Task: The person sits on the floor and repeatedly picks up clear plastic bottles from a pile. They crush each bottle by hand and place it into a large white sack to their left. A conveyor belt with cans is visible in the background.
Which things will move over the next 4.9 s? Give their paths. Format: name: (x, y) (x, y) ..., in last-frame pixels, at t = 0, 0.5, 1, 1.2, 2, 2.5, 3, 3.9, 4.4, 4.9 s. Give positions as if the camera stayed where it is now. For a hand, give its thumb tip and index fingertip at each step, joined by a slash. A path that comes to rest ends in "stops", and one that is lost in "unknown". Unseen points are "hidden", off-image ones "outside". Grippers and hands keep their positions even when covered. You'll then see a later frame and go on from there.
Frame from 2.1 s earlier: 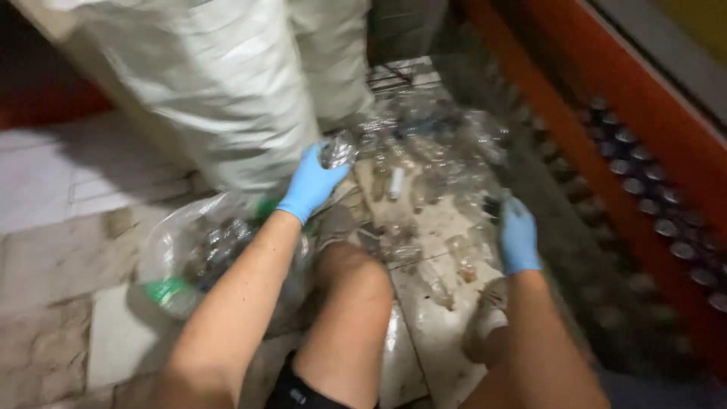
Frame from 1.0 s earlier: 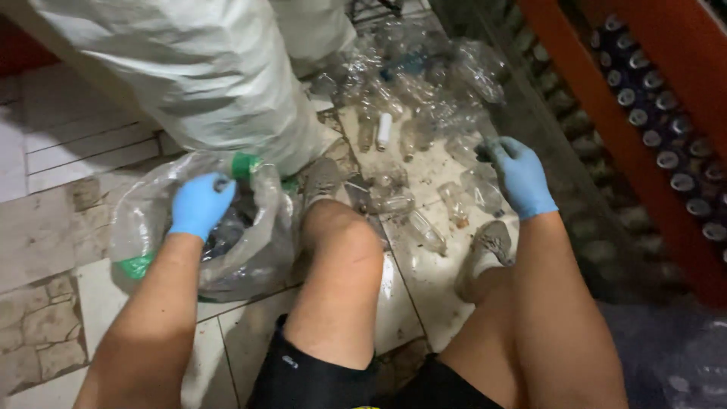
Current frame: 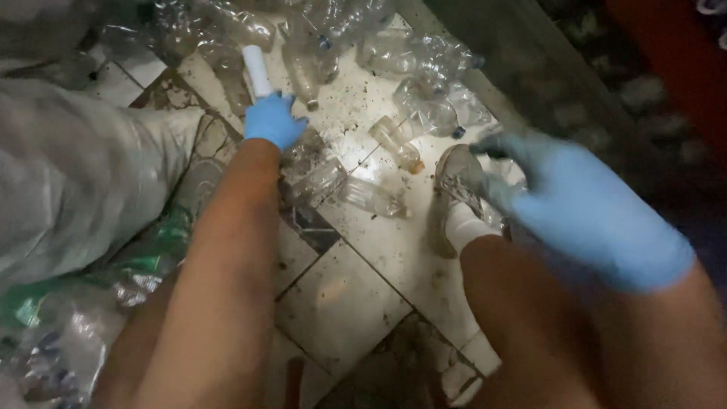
clear plastic bottle with blue cap: hidden hidden hidden (297, 99) (317, 210) (287, 198) (274, 198) (260, 162) (244, 149) (237, 127)
left hand: (306, 119)/(292, 100) (298, 53)/(288, 44) (299, 84)/(295, 84) (294, 71)/(292, 72) (282, 159)/(242, 145) (204, 106)/(263, 82) (241, 114)/(234, 102) (219, 122)/(217, 122) (312, 125)/(256, 117) (290, 111)/(242, 113)
right hand: (465, 169)/(469, 161) (455, 250)/(453, 193) (427, 220)/(443, 192) (403, 196)/(419, 160) (308, 287)/(329, 195) (286, 277)/(301, 180) (293, 268)/(313, 197) (294, 264)/(324, 182) (305, 230)/(305, 213) (311, 227)/(313, 186)

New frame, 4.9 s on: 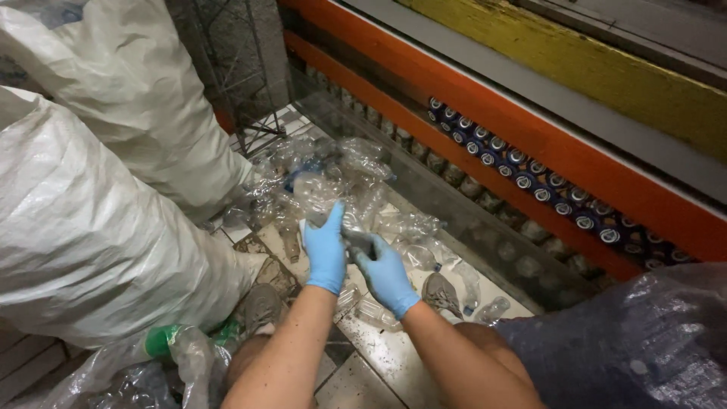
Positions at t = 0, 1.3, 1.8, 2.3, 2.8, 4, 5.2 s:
clear plastic bottle with blue cap: (326, 209) (366, 221) (374, 230) (353, 256) (357, 257) (366, 249) (371, 269)
left hand: (346, 200)/(326, 208) (380, 235)/(371, 227) (369, 242)/(363, 235) (351, 218)/(348, 212) (362, 218)/(353, 215) (365, 233)/(362, 226) (363, 236)/(360, 229)
right hand: (348, 249)/(349, 236) (371, 234)/(369, 240) (373, 227)/(368, 227) (355, 248)/(354, 249) (359, 246)/(356, 241) (370, 230)/(364, 234) (374, 241)/(370, 235)

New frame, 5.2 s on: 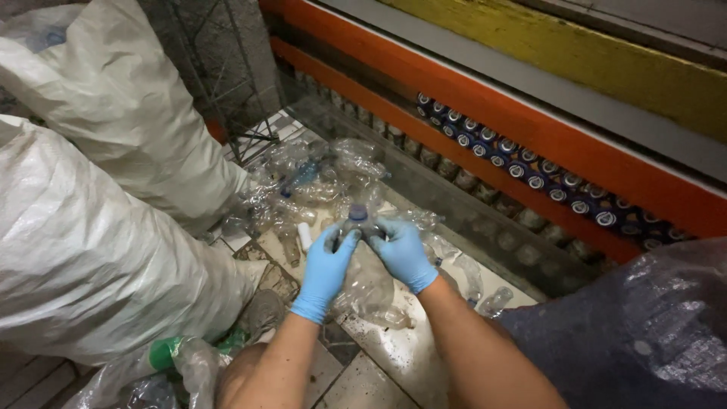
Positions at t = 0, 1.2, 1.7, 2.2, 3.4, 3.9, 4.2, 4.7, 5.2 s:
clear plastic bottle with blue cap: (363, 266) (344, 239) (316, 228) (312, 235) (303, 229) (328, 232) (336, 239) (324, 248) (312, 257)
left hand: (352, 233)/(349, 226) (351, 236)/(347, 223) (296, 222)/(304, 213) (304, 223)/(317, 210) (306, 219)/(323, 228) (338, 235)/(331, 221) (351, 243)/(363, 239) (338, 218)/(325, 219) (303, 218)/(303, 226)
right hand: (365, 238)/(360, 232) (339, 244)/(344, 250) (337, 263)/(331, 259) (339, 244)/(343, 251) (336, 266)/(335, 270) (352, 250)/(333, 269) (322, 280)/(321, 273) (327, 291)/(333, 291) (318, 292)/(328, 277)

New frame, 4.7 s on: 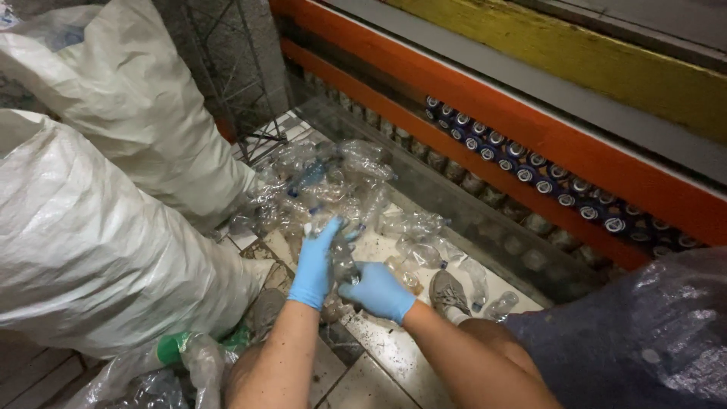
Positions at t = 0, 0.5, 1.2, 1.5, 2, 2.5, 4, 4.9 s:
clear plastic bottle with blue cap: (334, 248) (322, 256) (319, 248) (331, 243) (328, 244) (351, 236) (358, 248) (346, 245)
left hand: (350, 218)/(336, 219) (314, 217)/(313, 226) (293, 188)/(316, 214) (306, 199)/(322, 221) (304, 199)/(314, 206) (358, 216)/(347, 204) (360, 231)/(355, 219) (345, 221)/(338, 217)
right hand: (335, 291)/(342, 291) (327, 291)/(336, 277) (331, 297)/(339, 291) (348, 274)/(353, 248) (339, 259)/(338, 262) (368, 237)/(361, 247) (360, 247)/(358, 245) (343, 251)/(344, 249)

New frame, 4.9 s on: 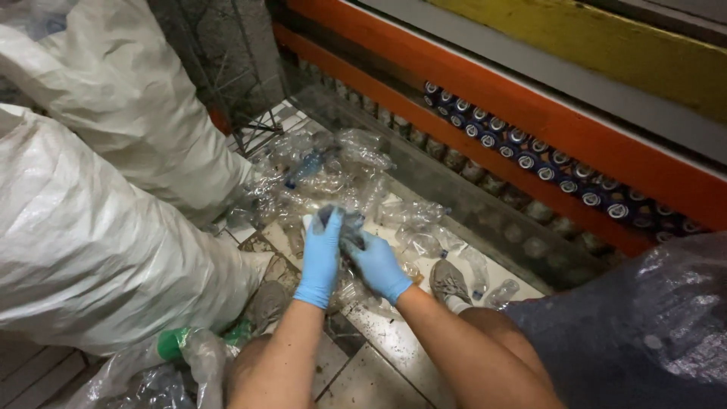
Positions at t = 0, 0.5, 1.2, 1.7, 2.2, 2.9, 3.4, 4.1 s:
clear plastic bottle with blue cap: (344, 236) (331, 244) (340, 237) (335, 237) (360, 241) (374, 233) (369, 231) (369, 237)
left hand: (343, 211)/(335, 208) (312, 202)/(310, 206) (351, 211)/(339, 204) (339, 207)/(328, 200) (379, 231)/(373, 214) (394, 258)/(354, 203) (366, 231)/(361, 213) (378, 232)/(363, 217)
right hand: (341, 242)/(342, 240) (345, 244)/(339, 242) (351, 235)/(344, 231) (338, 243)/(334, 236) (354, 251)/(350, 240) (379, 221)/(373, 222) (360, 228)/(366, 223) (357, 240)/(363, 226)

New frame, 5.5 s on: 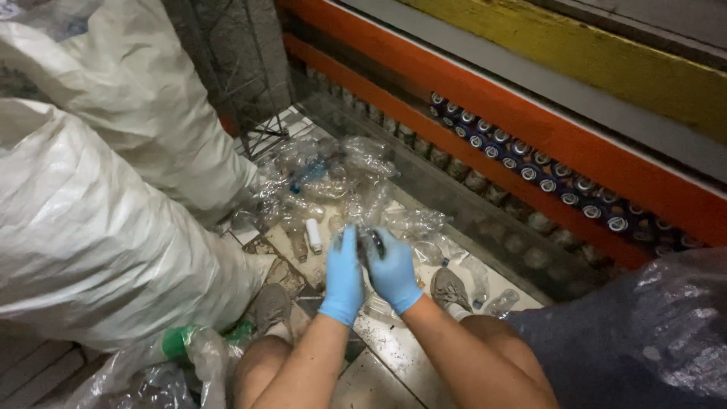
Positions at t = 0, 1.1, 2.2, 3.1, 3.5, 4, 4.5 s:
clear plastic bottle with blue cap: (362, 243) (377, 272) (383, 256) (230, 269) (129, 369) (150, 396) hidden
left hand: (358, 219)/(361, 218) (388, 241)/(400, 245) (381, 253)/(389, 256) (246, 240)/(237, 236) (147, 339)/(123, 348) (188, 395)/(175, 384) (197, 353)/(193, 346)
right hand: (359, 236)/(359, 237) (377, 249)/(385, 249) (378, 239)/(367, 241) (373, 245)/(375, 236) (356, 260)/(356, 261) (347, 270)/(353, 268) (375, 242)/(378, 240)

